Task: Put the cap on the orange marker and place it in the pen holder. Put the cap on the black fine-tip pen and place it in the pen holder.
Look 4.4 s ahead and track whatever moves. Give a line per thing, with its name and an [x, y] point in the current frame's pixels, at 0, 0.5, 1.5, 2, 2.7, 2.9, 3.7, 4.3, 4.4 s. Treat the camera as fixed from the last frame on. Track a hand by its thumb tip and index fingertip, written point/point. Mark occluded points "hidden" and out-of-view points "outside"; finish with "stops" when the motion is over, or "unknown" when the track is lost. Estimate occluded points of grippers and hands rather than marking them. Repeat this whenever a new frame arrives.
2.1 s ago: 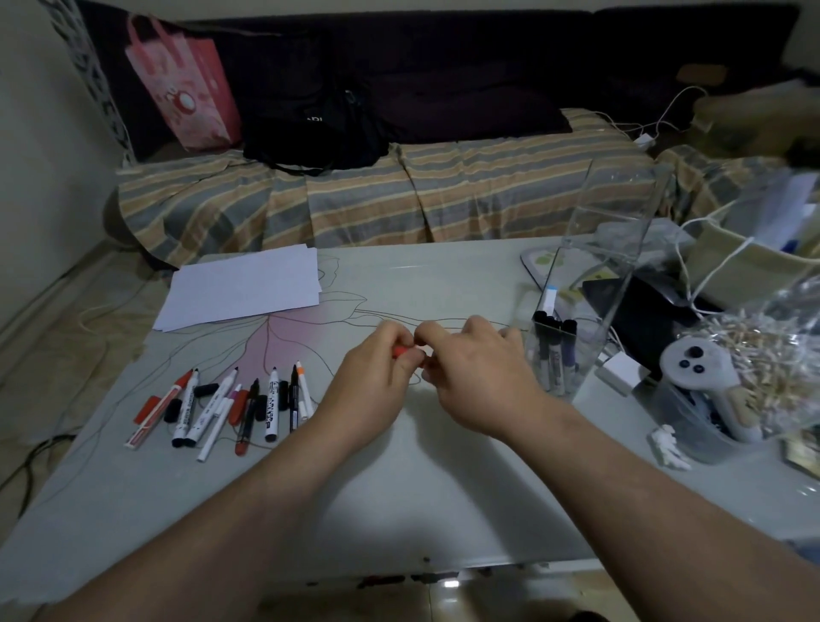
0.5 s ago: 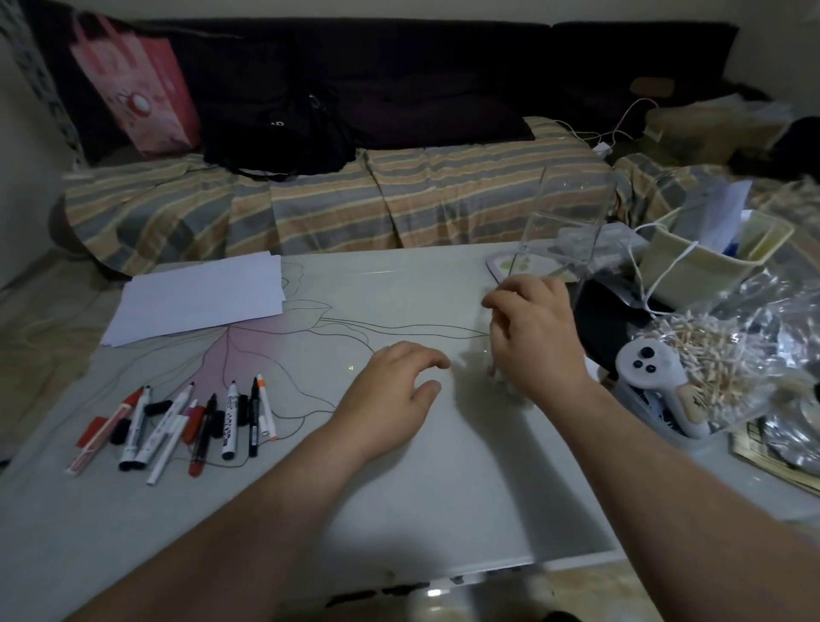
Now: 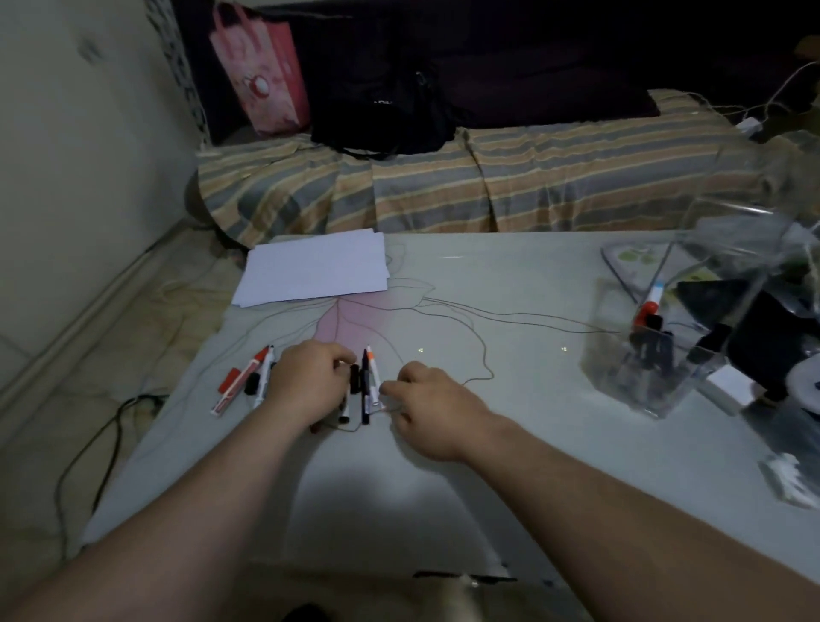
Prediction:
orange and white marker: [373, 376] [390, 371] [494, 326] [486, 333] [478, 343] [493, 350] [674, 358] [657, 367] [657, 367]
small white cap: hidden [384, 390] [424, 332] [453, 335] [462, 343] [472, 342] [578, 340] [662, 338] [662, 338]
left hand: [342, 362]/[353, 358] [384, 397]/[387, 374] [418, 343]/[431, 334] [446, 343]/[461, 338] [460, 341]/[470, 340] [486, 345]/[493, 340] [590, 395]/[621, 392] [403, 359]/[419, 358] [361, 359]/[376, 355]
right hand: [399, 409]/[386, 395] [410, 399]/[411, 391] [501, 331]/[497, 344] [493, 334]/[484, 326] [475, 341]/[481, 342] [494, 351]/[498, 352] [684, 314]/[683, 317] [475, 369]/[457, 358] [419, 388]/[404, 376]

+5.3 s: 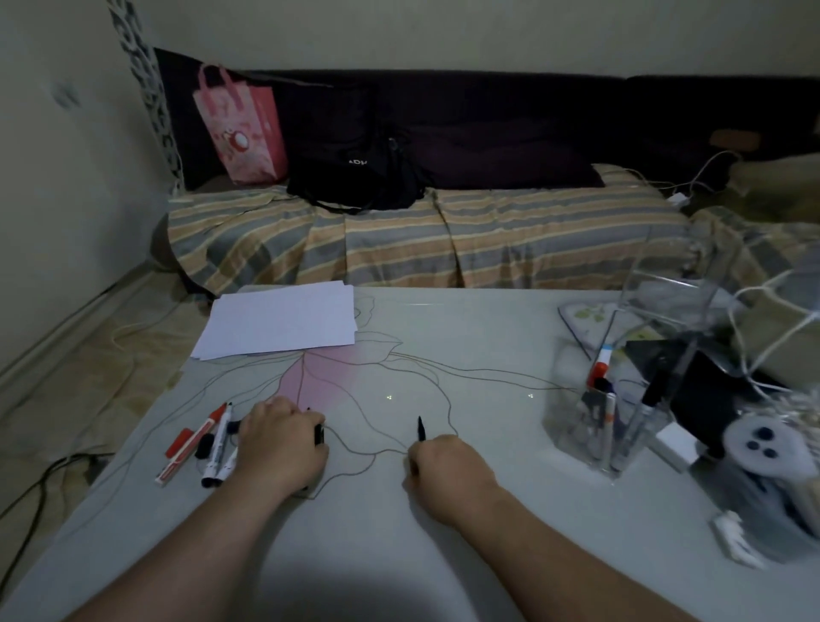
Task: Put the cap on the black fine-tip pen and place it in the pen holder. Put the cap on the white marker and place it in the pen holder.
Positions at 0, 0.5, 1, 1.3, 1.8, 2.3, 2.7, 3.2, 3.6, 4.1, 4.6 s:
black fine-tip pen: [419, 441] [458, 451] [454, 405] [452, 415] [450, 414] [457, 413] [619, 385] [655, 409] hidden hidden hidden
slim black pen cap: [319, 433] [363, 445] [392, 404] [403, 403] [415, 408] [436, 401] [576, 351] [628, 378] hidden hidden hidden
white marker with black tip: [313, 445] [313, 445] [313, 445] [313, 445] [313, 445] [313, 445] [313, 445] [313, 445] [313, 445] [313, 445] [365, 436]
left hand: [324, 440]/[322, 421] [358, 452]/[370, 434] [393, 416]/[405, 400] [406, 411]/[420, 395] [433, 411]/[436, 407] [435, 404]/[441, 402] [508, 396]/[519, 373] [544, 468]/[562, 463] [486, 454]/[500, 448] [276, 428]/[296, 419] [297, 450]/[301, 447]
right hand: [412, 470]/[420, 468] [459, 489]/[456, 482] [467, 401]/[473, 419] [459, 404]/[462, 410] [452, 412]/[453, 403] [457, 407]/[445, 392] [577, 388]/[571, 323] [646, 394]/[627, 371] [628, 382]/[615, 335] [330, 501]/[324, 465] [350, 477]/[361, 465]

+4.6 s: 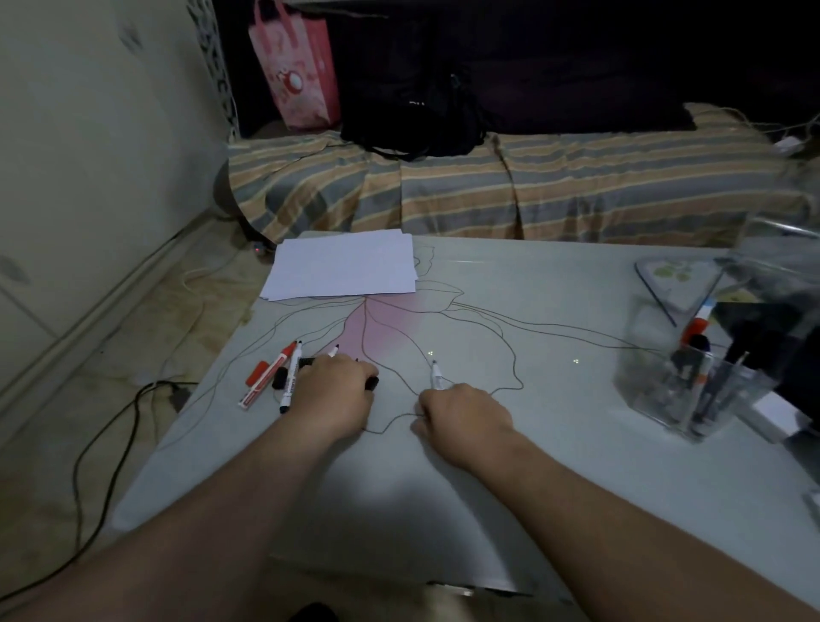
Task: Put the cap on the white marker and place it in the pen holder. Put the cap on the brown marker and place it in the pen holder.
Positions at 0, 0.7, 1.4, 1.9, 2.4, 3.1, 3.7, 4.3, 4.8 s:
white marker with black tip: [437, 378] [545, 346] [524, 359] [524, 352] [622, 402] [738, 368] hidden hidden hidden
black marker cap: [372, 382] [463, 346] [492, 357] [506, 349] [586, 342] [737, 334] hidden hidden hidden
black and brown marker: [361, 394] [361, 394] [361, 394] [361, 394] [361, 394] [361, 394] [361, 394] [349, 396] [421, 379]
reddish-brown marker cap: [341, 385] [341, 385] [341, 385] [341, 385] [341, 385] [341, 385] [341, 385] [341, 385] [369, 393]
left hand: [366, 389]/[369, 386] [465, 360]/[471, 340] [497, 366]/[507, 343] [503, 355]/[509, 350] [572, 351]/[559, 328] [630, 418]/[643, 414] [525, 397]/[535, 398] [316, 389]/[334, 370] [375, 400]/[359, 391]
right hand: [418, 417]/[426, 408] [551, 354]/[558, 370] [525, 364]/[530, 363] [518, 356]/[527, 361] [592, 375]/[572, 339] [731, 347]/[731, 326] [596, 361]/[576, 346] [344, 438]/[339, 398] [444, 403]/[435, 389]

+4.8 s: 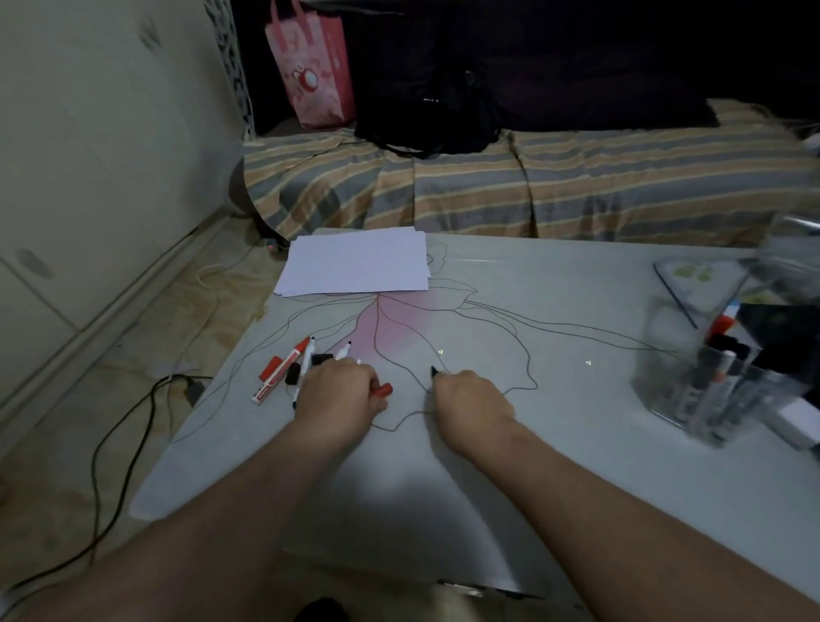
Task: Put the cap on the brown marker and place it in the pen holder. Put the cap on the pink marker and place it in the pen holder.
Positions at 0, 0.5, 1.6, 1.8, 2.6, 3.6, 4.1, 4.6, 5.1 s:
black and brown marker: [434, 377] [555, 363] [544, 355] [584, 371] [759, 398] [736, 402] stops
reddish-brown marker cap: [382, 390] [486, 354] [529, 355] [563, 368] hidden [745, 375] stops
pink and white marker: [349, 396] [349, 396] [349, 396] [349, 396] [349, 396] [364, 371] [407, 449] [459, 393] [475, 390]
left hand: [388, 398]/[372, 388] [480, 366]/[498, 352] [531, 349]/[523, 360] [562, 352]/[556, 353] [670, 412]/[695, 410] [356, 404]/[362, 367] [379, 394]/[390, 389] [427, 428]/[437, 411] [414, 397]/[419, 396]
right hand: [457, 402]/[448, 388] [550, 358]/[542, 367] [539, 361]/[535, 357] [580, 376]/[563, 355] [775, 365]/[751, 353] [430, 390]/[410, 370] [412, 434]/[405, 413] [449, 420]/[456, 414] [490, 413]/[485, 396]

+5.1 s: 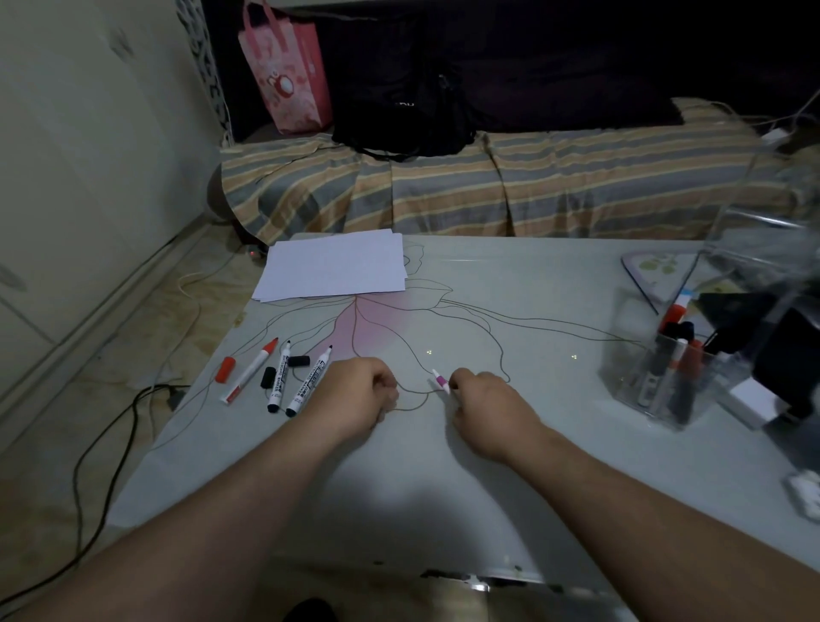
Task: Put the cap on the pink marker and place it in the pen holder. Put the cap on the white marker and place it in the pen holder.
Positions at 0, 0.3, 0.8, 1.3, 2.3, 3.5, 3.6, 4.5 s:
pink and white marker: [443, 385] [459, 349] [455, 347] [459, 335] [481, 342] hidden hidden hidden
small white cap: hidden [396, 365] [403, 345] [423, 333] [466, 340] hidden hidden hidden
white marker with black tip: [309, 381] [309, 381] [309, 381] [309, 381] [309, 381] [309, 381] [309, 381] [392, 409]
left hand: [389, 394]/[393, 393] [401, 375]/[403, 362] [414, 354]/[412, 346] [419, 340]/[433, 333] [461, 338]/[467, 337] [517, 381]/[529, 384] [459, 368]/[471, 369] [387, 401]/[397, 363]
right hand: [462, 407]/[458, 391] [461, 356]/[461, 360] [449, 341]/[458, 355] [455, 331]/[461, 340] [478, 340]/[486, 342] [650, 326]/[644, 312] [580, 338]/[569, 332] [408, 403]/[401, 393]

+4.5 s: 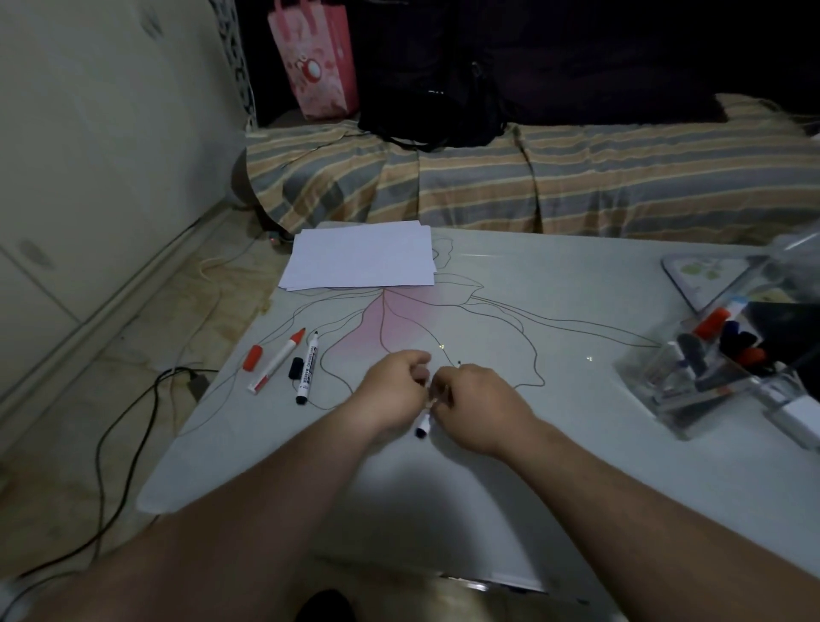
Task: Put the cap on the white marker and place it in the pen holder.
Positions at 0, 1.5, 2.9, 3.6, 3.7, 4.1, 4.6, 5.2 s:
white marker with black tip: [432, 410] [520, 345] [723, 383] hidden hidden hidden hidden hidden
white marker with black tip: [307, 367] [307, 367] [307, 367] [317, 343] [318, 340] [397, 377] [455, 451] [512, 336]
black marker cap: [296, 368] [296, 368] [296, 368] [341, 376] [347, 378] [375, 383] [412, 385] [448, 334]
left hand: [418, 400]/[428, 360] [495, 346]/[503, 338] [666, 407]/[687, 389] [354, 349]/[366, 337] [317, 358]/[326, 352] [394, 402]/[397, 373] [412, 393]/[430, 366] [454, 347]/[460, 329]
right hand: [441, 403]/[434, 391] [521, 351]/[527, 348] [745, 349]/[732, 357] [495, 381]/[470, 357] [458, 378]/[434, 357] [436, 395]/[418, 385] [443, 417]/[454, 431] [515, 372]/[509, 364]

